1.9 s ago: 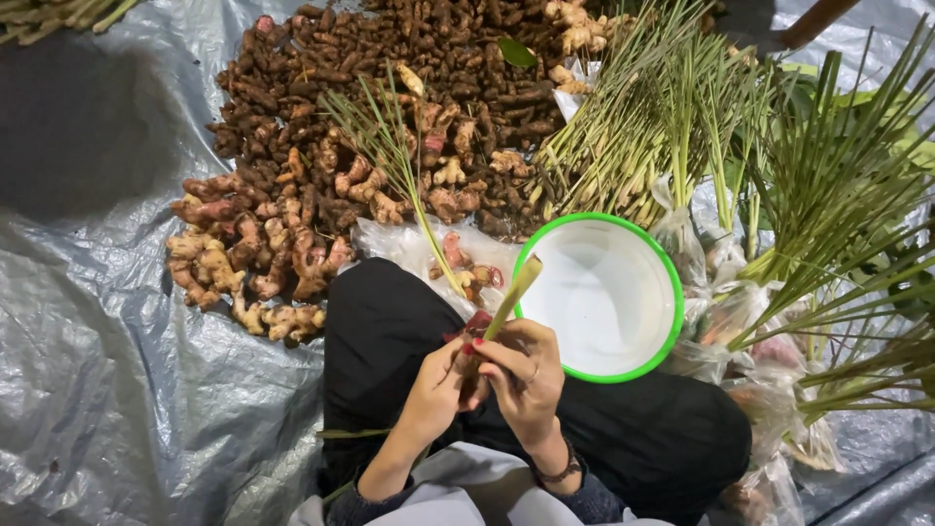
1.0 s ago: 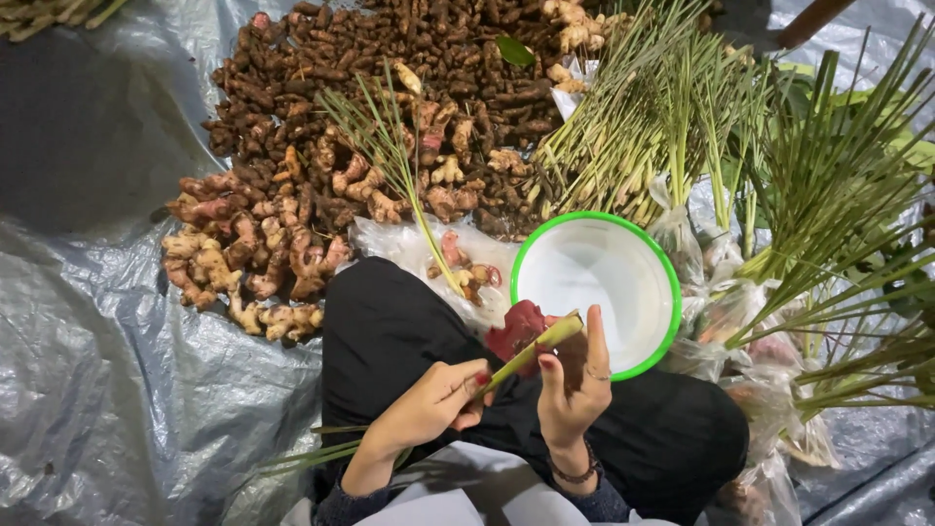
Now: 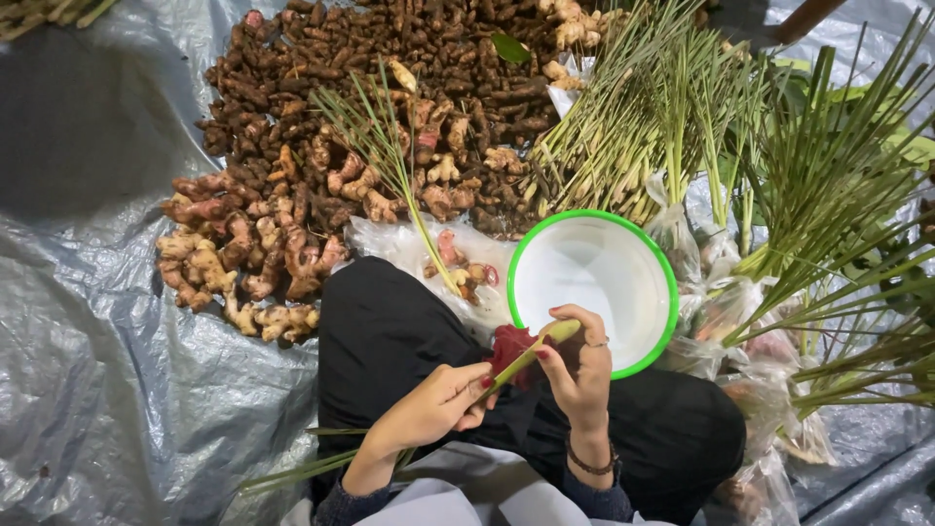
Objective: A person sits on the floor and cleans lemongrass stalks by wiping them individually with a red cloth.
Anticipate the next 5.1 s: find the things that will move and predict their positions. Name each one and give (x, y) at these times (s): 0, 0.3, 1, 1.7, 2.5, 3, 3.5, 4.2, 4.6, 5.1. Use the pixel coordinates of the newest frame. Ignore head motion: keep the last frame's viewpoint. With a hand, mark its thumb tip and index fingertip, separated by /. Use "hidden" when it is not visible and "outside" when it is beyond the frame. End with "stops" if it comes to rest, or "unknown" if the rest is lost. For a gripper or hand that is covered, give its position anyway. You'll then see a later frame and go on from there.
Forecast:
lemongrass stalk: (488, 387) (498, 384) (492, 388) (491, 388) (489, 380) (491, 382) (498, 381) (491, 362) stops
red cloth: (514, 354) (521, 349) (525, 351) (528, 353) (524, 354) (529, 355) (539, 352) (539, 347) (526, 349) (523, 345)
left hand: (491, 381)/(488, 409) (496, 380)/(493, 408) (491, 378)/(489, 407) (493, 376)/(490, 405) (491, 371)/(485, 399) (492, 370)/(488, 399) (494, 375)/(493, 401) (492, 368)/(488, 379) (490, 370)/(490, 381) (493, 367)/(493, 384)
right hand: (536, 348)/(556, 313) (559, 340)/(569, 322) (549, 347)/(561, 325) (570, 335)/(560, 325) (557, 335)/(559, 322) (545, 338)/(557, 309) (598, 333)/(573, 324) (571, 328)/(573, 318) (544, 321)/(545, 307) (538, 320)/(564, 274)

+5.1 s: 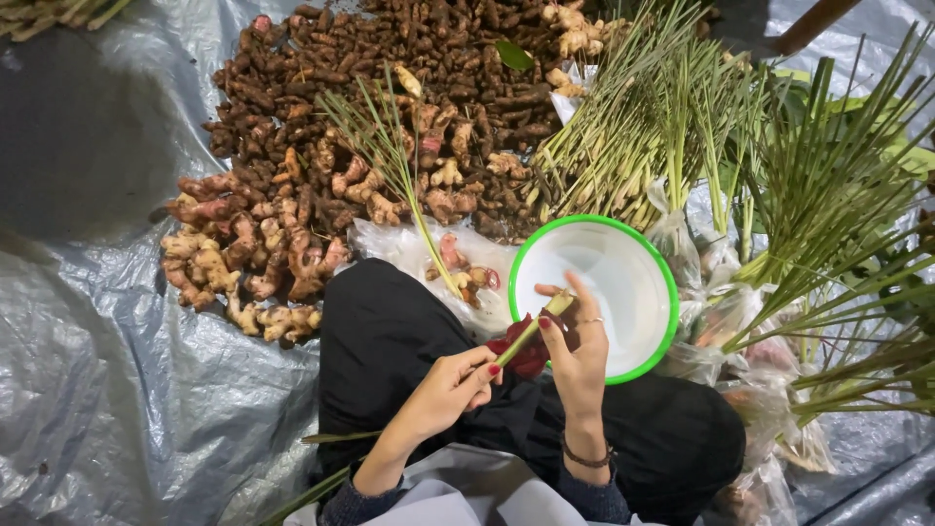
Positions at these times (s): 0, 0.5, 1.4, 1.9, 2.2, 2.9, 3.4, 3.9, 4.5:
left hand: (496, 368)/(496, 385) (503, 374)/(503, 387) (499, 372)/(498, 390) (500, 377)/(501, 393) (490, 364)/(492, 386) (495, 364)/(496, 387) (496, 362)/(498, 386) (498, 356)/(502, 382) (491, 347)/(497, 371)
right hand: (541, 321)/(568, 276) (566, 302)/(551, 298) (581, 311)/(560, 313) (582, 310)/(561, 316) (553, 319)/(554, 304) (567, 317)/(560, 312) (571, 314)/(563, 308) (587, 311)/(565, 280) (559, 321)/(568, 282)

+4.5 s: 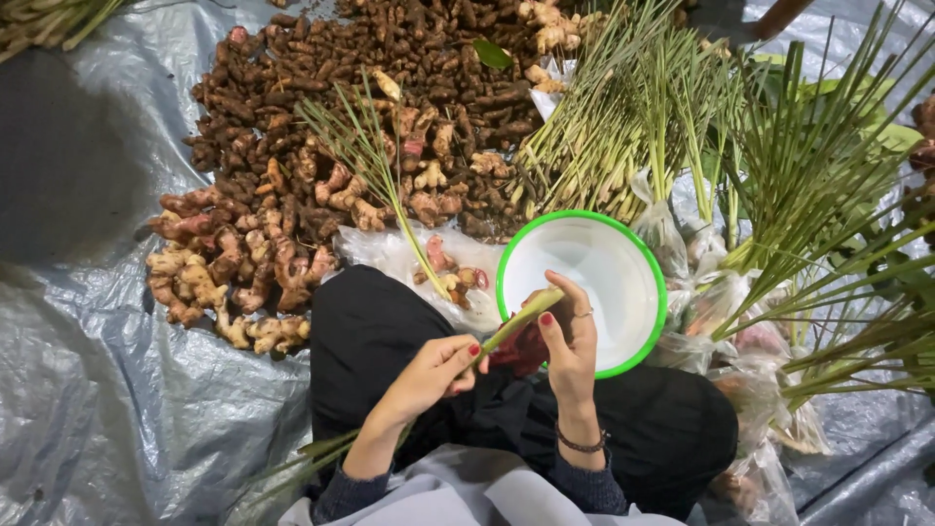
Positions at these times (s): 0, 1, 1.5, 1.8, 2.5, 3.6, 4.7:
lemongrass stalk: (484, 349) (437, 356) (375, 248) (417, 174) (448, 191) (399, 211) (448, 182)
red cloth: (523, 346) (521, 343) (518, 344) (506, 359) (497, 366) (498, 358) (504, 364)
left hand: (477, 344)/(483, 368) (464, 349)/(461, 338) (466, 308)/(481, 297) (472, 282)/(486, 267) (463, 308)/(488, 303) (425, 286)/(447, 278) (468, 295)/(480, 268)
right hand: (541, 315)/(548, 275) (552, 303)/(537, 302) (549, 306)/(545, 306) (498, 338)/(500, 318) (482, 366)/(478, 355) (472, 411)/(464, 409) (493, 344)/(479, 353)

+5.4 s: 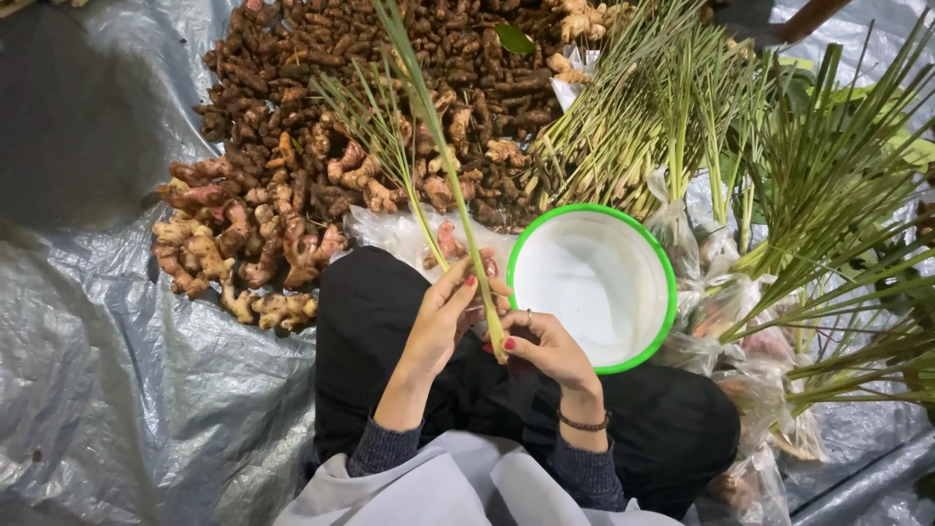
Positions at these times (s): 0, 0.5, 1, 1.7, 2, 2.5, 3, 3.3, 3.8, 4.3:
lemongrass stalk: (450, 172) (442, 168) (455, 183) (513, 187) (515, 181) (564, 176) (557, 177) (550, 178) (545, 177) (555, 178)
red cloth: (517, 355) (526, 319) (523, 323) (513, 406) (509, 406) (514, 396) (507, 383) (507, 381) stops
left hand: (475, 281)/(486, 252) (477, 291)/(483, 247) (485, 305)/(488, 259) (515, 297)/(533, 255) (515, 290)/(532, 258) (542, 277)/(552, 290) (533, 267)/(546, 286) (526, 265)/(538, 283) stops
right hand: (501, 345)/(493, 342) (541, 322)/(554, 277) (543, 313)/(539, 310) (538, 374)/(526, 373) (523, 376)/(528, 334) (530, 342)/(523, 327) (527, 326)/(522, 335) (510, 333)/(512, 330) (521, 321)/(516, 330) (501, 329)/(508, 327)

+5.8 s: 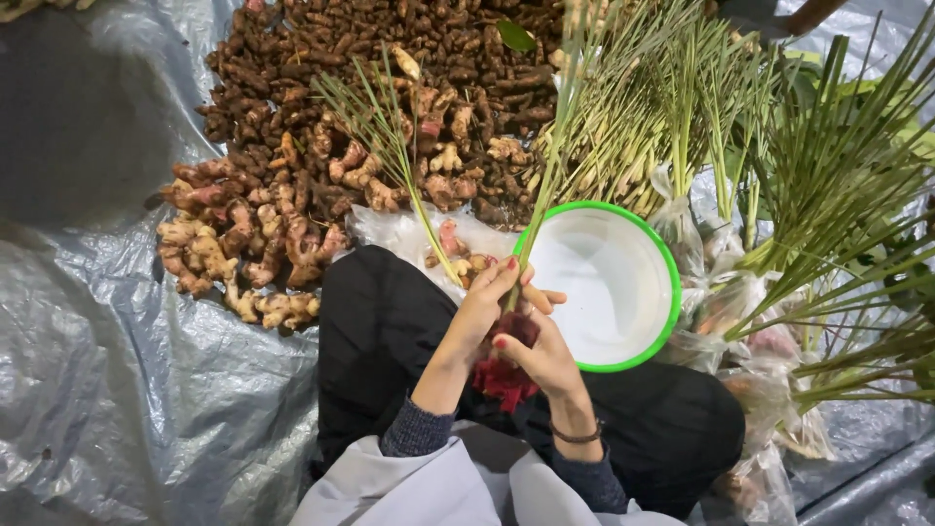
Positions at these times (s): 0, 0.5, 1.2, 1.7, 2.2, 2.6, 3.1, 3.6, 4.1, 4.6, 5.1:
lemongrass stalk: (548, 183) (544, 183) (553, 184) (564, 191) (553, 189) (553, 188) (525, 196) (578, 213) (603, 229) (602, 226) (605, 233)
red cloth: (505, 374) (506, 382) (503, 382) (505, 380) (503, 379) (501, 378) (512, 370) (523, 369) (549, 352) (553, 347) (552, 344)
left hand: (516, 260)/(524, 286) (526, 258)/(539, 284) (513, 265)/(518, 293) (520, 270)/(525, 298) (518, 265)/(527, 296) (513, 269)/(522, 299) (490, 302)/(502, 332) (505, 356)/(520, 356) (522, 363)/(525, 383) (524, 358)/(531, 376) (526, 355)/(530, 376)
right hand: (495, 333)/(500, 330) (534, 293)/(526, 314) (503, 322)/(503, 325) (508, 325)/(505, 336) (498, 336)/(500, 327) (494, 344)/(499, 339) (527, 326)/(516, 342) (510, 348)/(509, 325) (559, 312)/(544, 324) (564, 304)/(547, 316) (579, 295)/(555, 313)

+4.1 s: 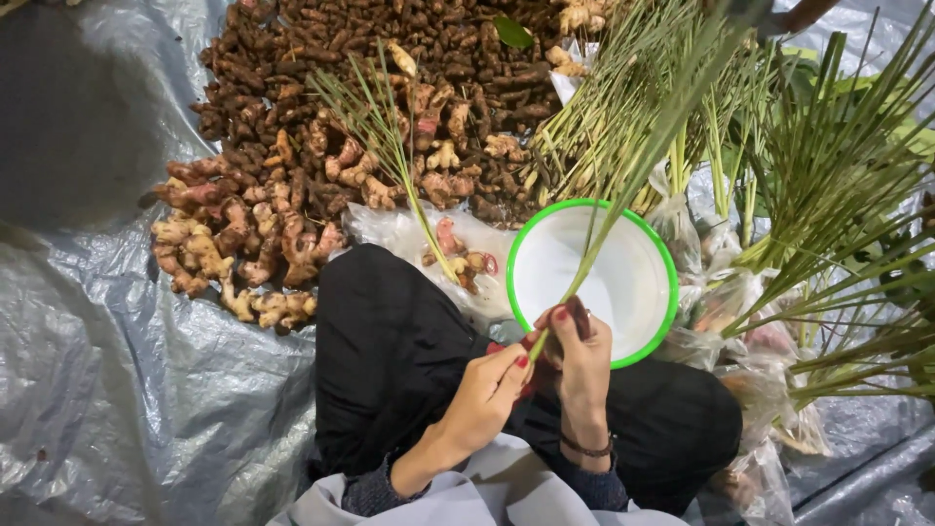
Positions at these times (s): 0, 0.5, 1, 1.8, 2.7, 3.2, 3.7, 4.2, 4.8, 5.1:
lemongrass stalk: (603, 231) (603, 228) (605, 235) (602, 227) (598, 255) (578, 226) (558, 223) (551, 233) (547, 248) (548, 250)
red cloth: (549, 354) (552, 349) (552, 346) (544, 346) (551, 345) (540, 351) (517, 349) (506, 349) (504, 333) (507, 334)
left hand: (523, 365)/(525, 385) (524, 360)/(531, 378) (526, 357)/(530, 378) (517, 355)/(517, 377) (518, 361)/(517, 373) (497, 337)/(506, 364) (495, 338)/(510, 313) (471, 338)/(500, 311) stops
right hand: (558, 313)/(543, 326) (564, 305)/(546, 318) (579, 296)/(555, 314) (540, 319)/(551, 298) (572, 295)/(559, 300) (613, 285)/(571, 283) (524, 306)/(540, 292) (512, 310)/(502, 287) (512, 309)/(502, 283) (523, 293)/(516, 265)

